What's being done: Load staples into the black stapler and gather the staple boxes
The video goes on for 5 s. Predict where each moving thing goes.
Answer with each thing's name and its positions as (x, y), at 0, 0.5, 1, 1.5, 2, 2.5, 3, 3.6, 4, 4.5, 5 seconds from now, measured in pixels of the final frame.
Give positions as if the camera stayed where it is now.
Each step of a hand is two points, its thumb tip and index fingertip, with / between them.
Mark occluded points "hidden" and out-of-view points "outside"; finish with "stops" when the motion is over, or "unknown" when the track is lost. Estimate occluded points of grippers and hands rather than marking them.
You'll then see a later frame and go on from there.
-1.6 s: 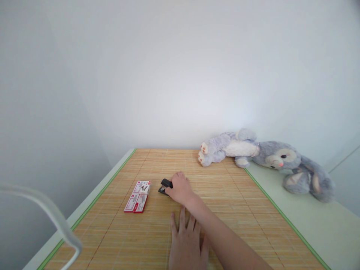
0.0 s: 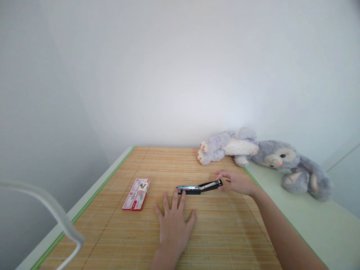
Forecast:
black stapler: (199, 188) (199, 189) (199, 189) (199, 189) (199, 189) (199, 189) (199, 189) (199, 190) (197, 196) (196, 198) (196, 199)
red and white staple box: (138, 201) (138, 200) (188, 211) (200, 209) (193, 210) (196, 210) (199, 209) (195, 210) stops
left hand: (191, 211)/(186, 191) (148, 208)/(146, 195) (182, 219)/(179, 193) (190, 217)/(189, 207) (189, 217)/(188, 207) (188, 217)/(188, 207) (187, 218)/(188, 206) (181, 200)/(179, 194) (184, 203)/(184, 194) (187, 207)/(186, 198) (186, 207)/(185, 198)
right hand: (221, 190)/(218, 182) (230, 189)/(226, 177) (207, 204)/(207, 213) (207, 205)/(213, 215) (197, 207)/(196, 209) (204, 207)/(202, 207) (211, 215)/(208, 207) (198, 212)/(195, 202) (194, 200)/(193, 200) (193, 199)/(190, 199) (195, 203)/(192, 203)

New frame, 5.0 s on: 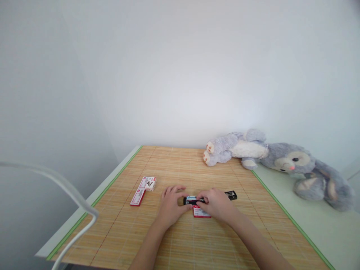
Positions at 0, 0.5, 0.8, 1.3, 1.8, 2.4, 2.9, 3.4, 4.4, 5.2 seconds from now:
black stapler: (201, 200) (210, 199) (210, 198) (195, 198) (207, 192) (215, 199) (209, 202) stops
red and white staple box: (202, 212) (202, 212) (202, 212) (202, 212) (204, 212) (196, 205) (204, 208) (206, 216) stops
red and white staple box: (138, 197) (138, 197) (138, 197) (138, 197) (138, 197) (138, 197) (138, 197) (139, 199) (207, 206) (207, 212)
red and white staple box: (143, 183) (143, 183) (143, 183) (143, 183) (143, 183) (143, 183) (143, 183) (143, 183) (143, 183) (164, 200)
left hand: (192, 207)/(190, 198) (192, 207)/(190, 197) (192, 207)/(190, 198) (192, 207)/(191, 198) (194, 216)/(200, 196) (196, 218)/(200, 198) (204, 226)/(201, 191) (143, 200)/(138, 194) (207, 224)/(204, 194) (161, 209)/(162, 188)
right hand: (200, 203)/(198, 203) (224, 201)/(220, 189) (227, 196)/(224, 192) (194, 202)/(192, 197) (205, 192)/(206, 190) (214, 194)/(213, 195) (209, 197)/(208, 198) stops

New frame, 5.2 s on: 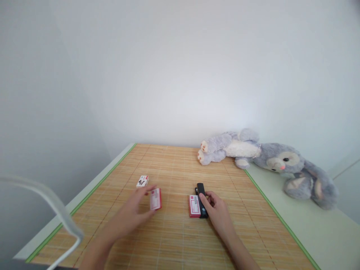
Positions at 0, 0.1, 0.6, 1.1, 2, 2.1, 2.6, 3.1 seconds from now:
black stapler: (202, 200) (203, 201) (202, 201) (203, 201) (205, 203) (207, 203) (237, 198) (241, 197)
red and white staple box: (156, 199) (180, 205) (195, 203) (195, 203) (198, 206) (200, 207) (233, 200) (236, 201)
small white box with black picture: (143, 181) (143, 181) (143, 181) (165, 186) (194, 192) (197, 192) (226, 188) (228, 187)
left hand: (152, 209)/(154, 187) (175, 217)/(180, 195) (186, 196)/(185, 180) (164, 182)/(165, 180) (195, 202)/(191, 190) (197, 202)/(193, 191) (230, 198)/(222, 186) (226, 207)/(223, 186)
right hand: (203, 195)/(202, 198) (203, 195)/(202, 198) (203, 195)/(202, 197) (210, 193)/(203, 199) (202, 221)/(199, 204) (206, 221)/(201, 206) (240, 216)/(233, 201) (243, 215)/(238, 201)

